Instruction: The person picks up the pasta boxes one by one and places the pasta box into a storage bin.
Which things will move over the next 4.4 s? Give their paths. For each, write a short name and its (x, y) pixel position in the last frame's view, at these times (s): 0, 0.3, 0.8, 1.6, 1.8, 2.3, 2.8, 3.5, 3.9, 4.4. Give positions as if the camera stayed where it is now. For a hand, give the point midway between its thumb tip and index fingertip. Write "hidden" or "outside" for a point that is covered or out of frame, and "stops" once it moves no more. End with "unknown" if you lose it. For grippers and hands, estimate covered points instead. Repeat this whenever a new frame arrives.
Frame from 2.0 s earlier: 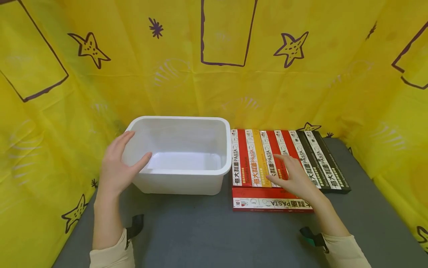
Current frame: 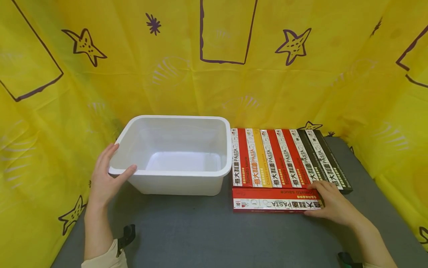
red pasta box: (278, 199) (278, 200) (278, 200) (277, 201) (277, 201) (276, 199) (276, 194) (287, 157) (282, 143) (250, 143)
right hand: (305, 203) (305, 204) (305, 206) (306, 207) (307, 205) (306, 202) (310, 197) (324, 170) (317, 157) (284, 147)

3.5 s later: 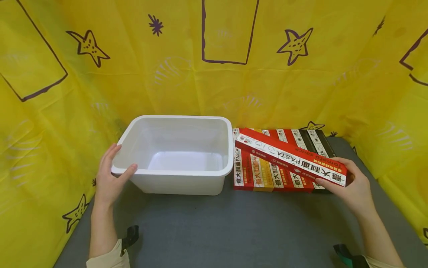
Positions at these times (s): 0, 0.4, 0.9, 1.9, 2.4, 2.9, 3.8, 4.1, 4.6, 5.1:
red pasta box: (289, 157) (283, 143) (251, 143) (216, 154) (211, 158) (207, 162) (186, 169) stops
right hand: (326, 170) (319, 157) (285, 147) (245, 146) (233, 144) (223, 148) (202, 150) (209, 148) (231, 150) (253, 153)

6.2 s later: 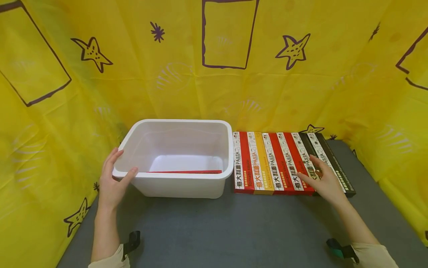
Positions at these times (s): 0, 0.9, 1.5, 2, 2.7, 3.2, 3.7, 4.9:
right hand: (304, 165) (336, 174) (343, 178) (344, 179) (346, 181) (347, 183) (348, 183) (345, 188)

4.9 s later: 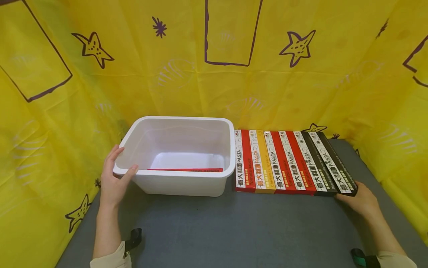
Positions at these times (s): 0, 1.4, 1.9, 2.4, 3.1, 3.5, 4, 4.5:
black pasta box: (334, 162) (336, 158) (337, 156) (343, 157) (351, 156) (346, 151) (319, 145) (298, 142)
right hand: (347, 189) (356, 177) (356, 173) (361, 172) (374, 168) (376, 165) (357, 158) (340, 151)

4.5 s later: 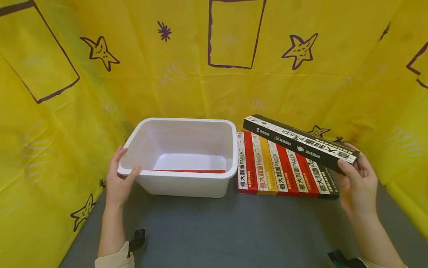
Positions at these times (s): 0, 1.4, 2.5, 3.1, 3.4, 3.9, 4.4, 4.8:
black pasta box: (300, 143) (236, 146) (216, 153) (209, 153) (202, 155) (189, 161) stops
right hand: (343, 153) (272, 146) (232, 146) (229, 146) (225, 145) (228, 144) (240, 147) (252, 150)

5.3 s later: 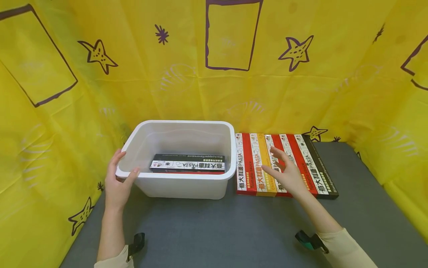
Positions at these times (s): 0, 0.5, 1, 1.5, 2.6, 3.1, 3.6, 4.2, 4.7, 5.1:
right hand: (265, 157) (277, 163) (287, 167) (299, 170) (323, 177) (325, 182) (325, 183) (328, 183) (330, 186) (326, 191)

